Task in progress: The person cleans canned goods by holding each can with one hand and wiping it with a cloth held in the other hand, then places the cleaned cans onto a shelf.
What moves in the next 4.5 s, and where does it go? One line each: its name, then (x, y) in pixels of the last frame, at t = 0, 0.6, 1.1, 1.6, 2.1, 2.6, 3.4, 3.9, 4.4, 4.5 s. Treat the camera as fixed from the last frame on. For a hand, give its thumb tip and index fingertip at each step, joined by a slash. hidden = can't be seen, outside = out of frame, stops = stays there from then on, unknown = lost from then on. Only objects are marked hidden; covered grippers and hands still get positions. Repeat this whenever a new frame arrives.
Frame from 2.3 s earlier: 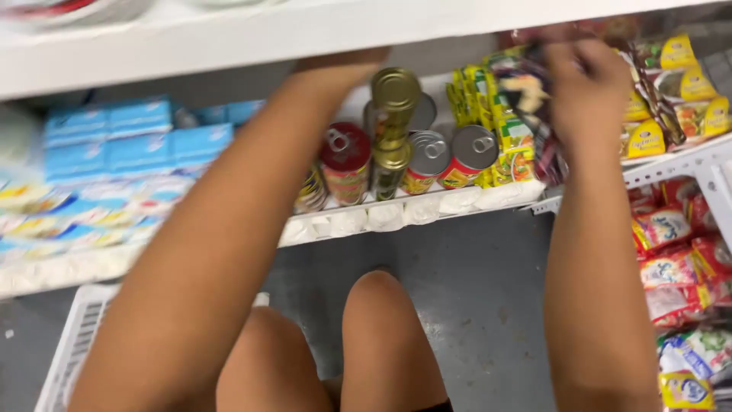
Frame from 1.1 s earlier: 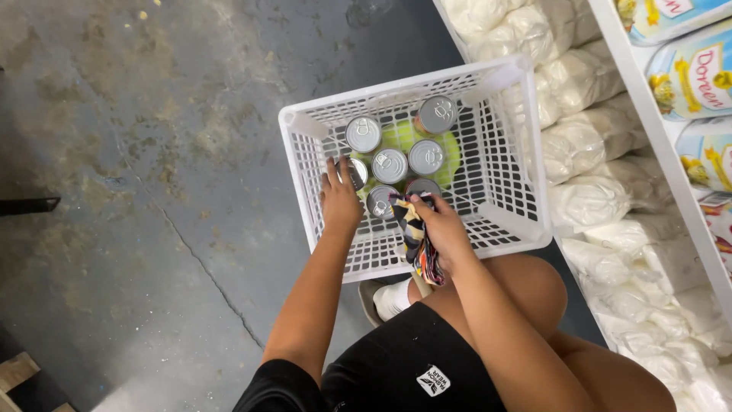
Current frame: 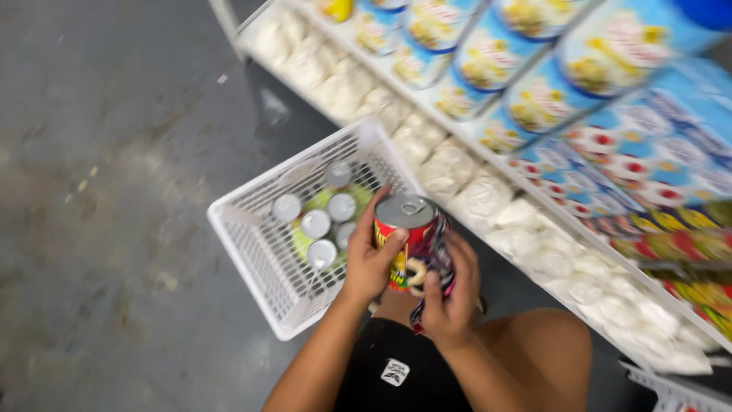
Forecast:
red and yellow whole corn can: (401, 238) (608, 374) outside outside outside outside outside outside outside outside
multicolored patterned cloth: (432, 265) (629, 384) outside outside outside outside outside outside outside outside
left hand: (408, 234)/(386, 189) (577, 339)/(562, 267) outside/(693, 377) outside outside outside outside outside outside outside
right hand: (437, 264)/(448, 237) (614, 411)/(667, 365) outside outside outside outside outside outside outside outside

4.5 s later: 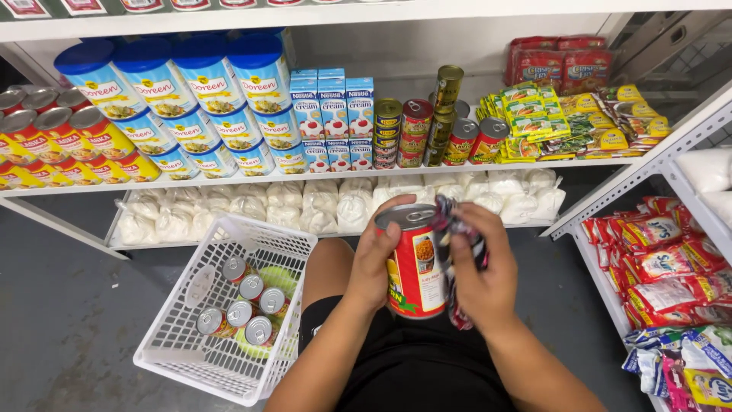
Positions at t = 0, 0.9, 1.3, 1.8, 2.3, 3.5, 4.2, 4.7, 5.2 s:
red and yellow whole corn can: (414, 261) (415, 261) (428, 265) (439, 270) (425, 282) (420, 277) (428, 276) (419, 282) (416, 286)
multicolored patterned cloth: (460, 252) (473, 273) (484, 264) (502, 278) (478, 291) (473, 300) (491, 270) (485, 286) (483, 282)
left hand: (391, 225)/(406, 198) (383, 218)/(421, 183) (392, 218)/(428, 182) (406, 219)/(444, 185) (376, 228)/(430, 204) (373, 232)/(415, 185) (390, 224)/(418, 197) (368, 220)/(423, 211) (350, 220)/(423, 210)
right hand: (453, 236)/(457, 215) (470, 252)/(471, 226) (479, 239)/(480, 212) (487, 265)/(499, 237) (477, 279)/(479, 251) (474, 295)/(483, 268) (483, 262)/(488, 234) (475, 275)/(481, 247) (470, 283)/(475, 253)

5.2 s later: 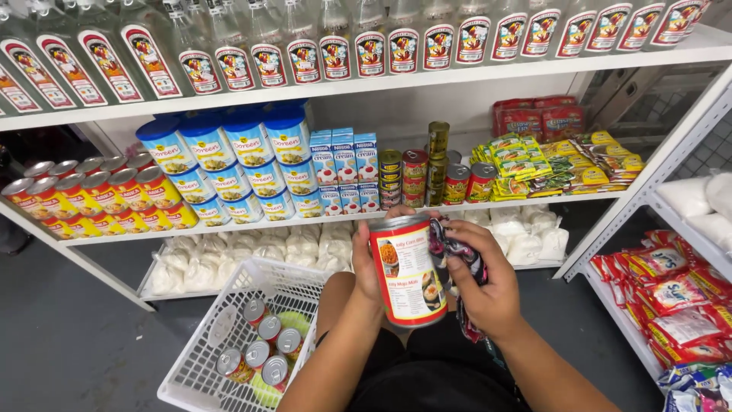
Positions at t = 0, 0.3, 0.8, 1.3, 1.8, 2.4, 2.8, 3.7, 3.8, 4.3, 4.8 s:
red and yellow whole corn can: (408, 270) (410, 270) (398, 262) (394, 270) (396, 258) (410, 258) (394, 245) (404, 263) stops
multicolored patterned cloth: (457, 261) (456, 274) (437, 287) (431, 287) (423, 276) (458, 299) (411, 266) (444, 255) (444, 287) (445, 276) (444, 263)
left hand: (356, 220)/(410, 212) (363, 227)/(410, 213) (353, 222)/(401, 212) (354, 233)/(390, 220) (366, 229)/(382, 215) (384, 222)/(379, 214) (356, 225)/(382, 216) (369, 226)/(397, 216) (362, 223)/(393, 213) (374, 226)/(388, 209) (359, 222)/(395, 216)
right hand: (448, 264)/(449, 238) (449, 292)/(454, 270) (442, 304)/(435, 286) (432, 302)/(429, 285) (427, 297)/(417, 275) (443, 247)/(424, 230) (411, 279)/(412, 259) (434, 253)/(439, 236) (439, 276)/(441, 258) (442, 258)/(443, 244) (438, 250)/(439, 237)

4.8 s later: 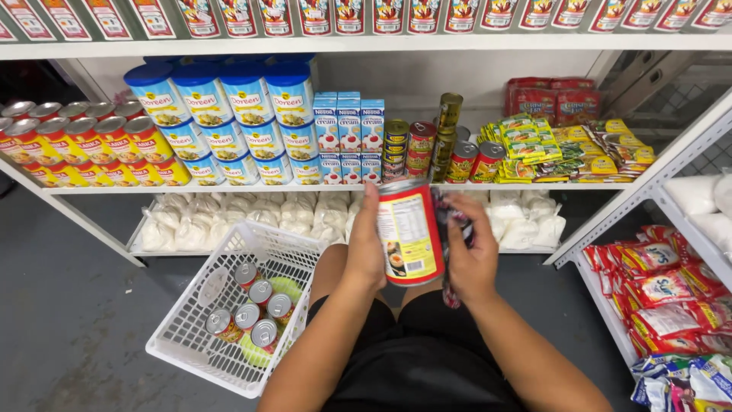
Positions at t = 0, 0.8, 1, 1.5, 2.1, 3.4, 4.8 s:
red and yellow whole corn can: (409, 232) (410, 239) (418, 241) (415, 245) (409, 238) (408, 250) (397, 237)
multicolored patterned cloth: (453, 238) (455, 263) (468, 248) (464, 247) (460, 242) (449, 250) (434, 249)
left hand: (369, 188)/(407, 185) (378, 198)/(404, 182) (391, 209)/(412, 187) (387, 212)/(405, 193) (368, 203)/(396, 187) (374, 213)/(401, 203) (370, 208)/(390, 189)
right hand: (448, 224)/(451, 211) (448, 256)/(452, 240) (460, 233)/(466, 216) (452, 232)/(458, 214) (446, 228)/(450, 210) (439, 251)/(446, 237) (433, 245)/(438, 228)

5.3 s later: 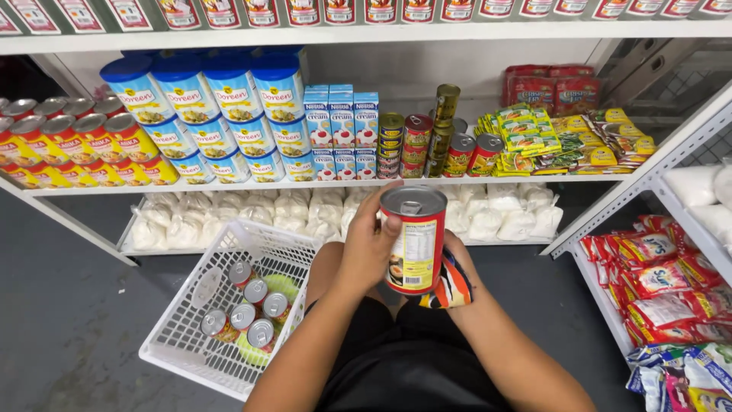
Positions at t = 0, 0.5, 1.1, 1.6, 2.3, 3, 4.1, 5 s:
red and yellow whole corn can: (413, 239) (404, 239) (398, 250) (391, 252) (390, 260) (387, 260) (394, 262) (373, 237)
multicolored patterned cloth: (447, 283) (436, 263) (416, 262) (408, 267) (440, 256) (445, 285) (446, 281) (428, 308)
left hand: (396, 215)/(398, 187) (361, 207)/(394, 208) (360, 215)/(398, 214) (344, 218)/(398, 217) (359, 236)/(387, 219) (344, 231)/(398, 225) (364, 247)/(387, 214) (374, 236)/(333, 203)
right hand: (430, 230)/(409, 227) (430, 264)/(440, 248) (417, 266)/(419, 248) (413, 279)/(411, 261) (428, 252)/(430, 230) (442, 271)/(443, 250) (439, 239)/(431, 220) (413, 258)/(403, 257)

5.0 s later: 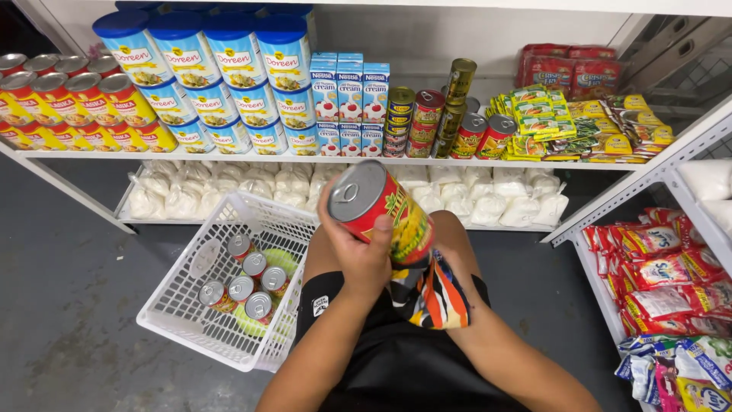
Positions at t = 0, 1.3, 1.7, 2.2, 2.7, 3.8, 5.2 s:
red and yellow whole corn can: (382, 214) (366, 221) (366, 222) (377, 220) (379, 223) (408, 261) (421, 259)
multicolored patterned cloth: (431, 291) (402, 286) (403, 286) (430, 260) (444, 242) (478, 227) (443, 242)
left hand: (383, 213)/(342, 177) (316, 211)/(367, 176) (313, 211)/(366, 180) (335, 205)/(381, 191) (343, 206)/(361, 194) (390, 264)/(403, 208) (445, 279)/(418, 211)
right hand: (419, 239)/(408, 237) (402, 298)/(396, 281) (399, 301)/(392, 285) (416, 284)/(411, 267) (434, 257)/(429, 242) (491, 202)/(496, 179) (452, 257)/(437, 233)

